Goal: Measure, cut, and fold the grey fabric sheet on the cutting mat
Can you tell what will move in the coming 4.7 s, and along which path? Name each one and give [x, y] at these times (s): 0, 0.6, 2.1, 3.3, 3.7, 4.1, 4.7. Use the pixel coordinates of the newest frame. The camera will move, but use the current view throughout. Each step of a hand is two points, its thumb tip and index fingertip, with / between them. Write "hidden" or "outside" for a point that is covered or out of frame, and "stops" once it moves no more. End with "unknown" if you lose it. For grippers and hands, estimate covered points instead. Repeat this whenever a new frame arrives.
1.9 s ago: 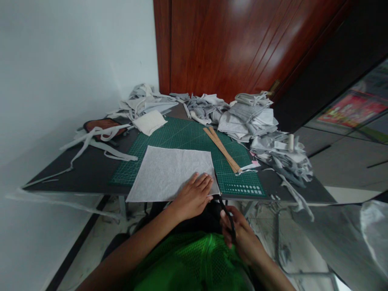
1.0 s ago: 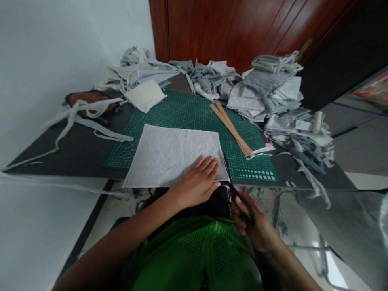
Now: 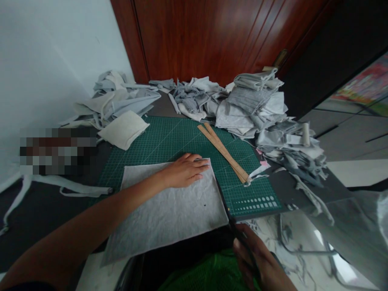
black scissors: [233, 226] [233, 225] [231, 224] [227, 212] stops
right hand: [236, 239]/[230, 228] [235, 236]/[229, 225] [234, 237]/[228, 224] [227, 222]/[223, 212] [226, 221]/[222, 214] [226, 222]/[223, 213] [224, 223]/[221, 214]

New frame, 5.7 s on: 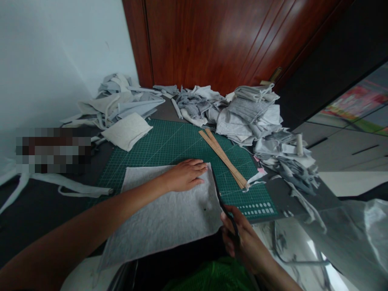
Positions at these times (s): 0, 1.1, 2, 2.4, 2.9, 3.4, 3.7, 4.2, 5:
black scissors: [223, 208] [224, 208] [221, 198] stops
right hand: [222, 213]/[219, 211] [222, 214]/[220, 210] [220, 203]/[220, 203] [218, 203]/[218, 203] [219, 204]/[219, 203] [218, 205]/[218, 203] [218, 203]/[218, 202] [218, 197]/[218, 199] [222, 203]/[222, 202]

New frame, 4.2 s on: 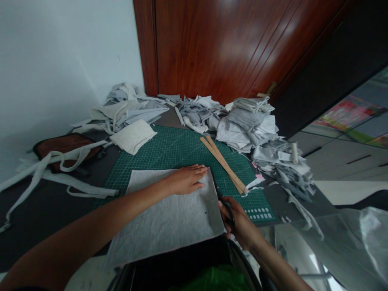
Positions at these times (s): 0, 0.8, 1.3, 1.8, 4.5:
black scissors: [221, 199] [222, 200] [243, 228] [231, 233] [231, 241]
left hand: [204, 186]/[208, 173] [204, 187]/[208, 174] [205, 204]/[214, 188] [198, 197]/[208, 182] [205, 216]/[211, 204]
right hand: [218, 200]/[218, 203] [223, 205]/[222, 205] [244, 246]/[240, 233] [239, 256]/[231, 245] [243, 272]/[236, 263]

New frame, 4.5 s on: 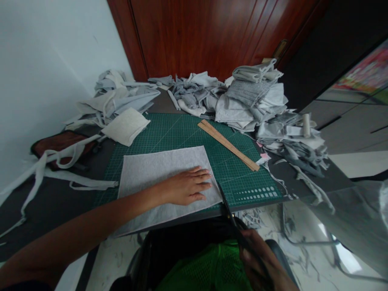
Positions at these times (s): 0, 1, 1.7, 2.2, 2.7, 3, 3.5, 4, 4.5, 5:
black scissors: [232, 221] hidden [229, 218] [229, 216] [229, 215] [229, 215] [228, 213] stops
left hand: [205, 200]/[211, 188] [206, 199]/[212, 188] [206, 199]/[211, 187] [207, 195]/[209, 175] unknown

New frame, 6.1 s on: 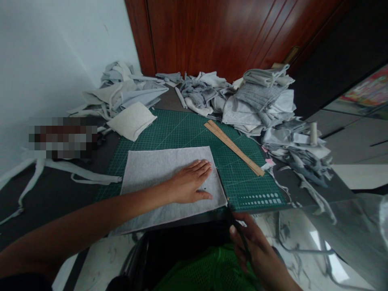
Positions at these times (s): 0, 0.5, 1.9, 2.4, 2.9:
grey fabric sheet: [172, 183] [172, 183] [175, 184] [210, 176] [207, 163]
black scissors: [230, 212] [230, 207] hidden [249, 196] [244, 208]
left hand: [212, 199]/[212, 170] [213, 199]/[211, 168] [211, 198]/[204, 173] [198, 182]/[202, 164] [197, 172]/[197, 154]
right hand: [231, 225]/[229, 221] [233, 217]/[230, 217] unknown

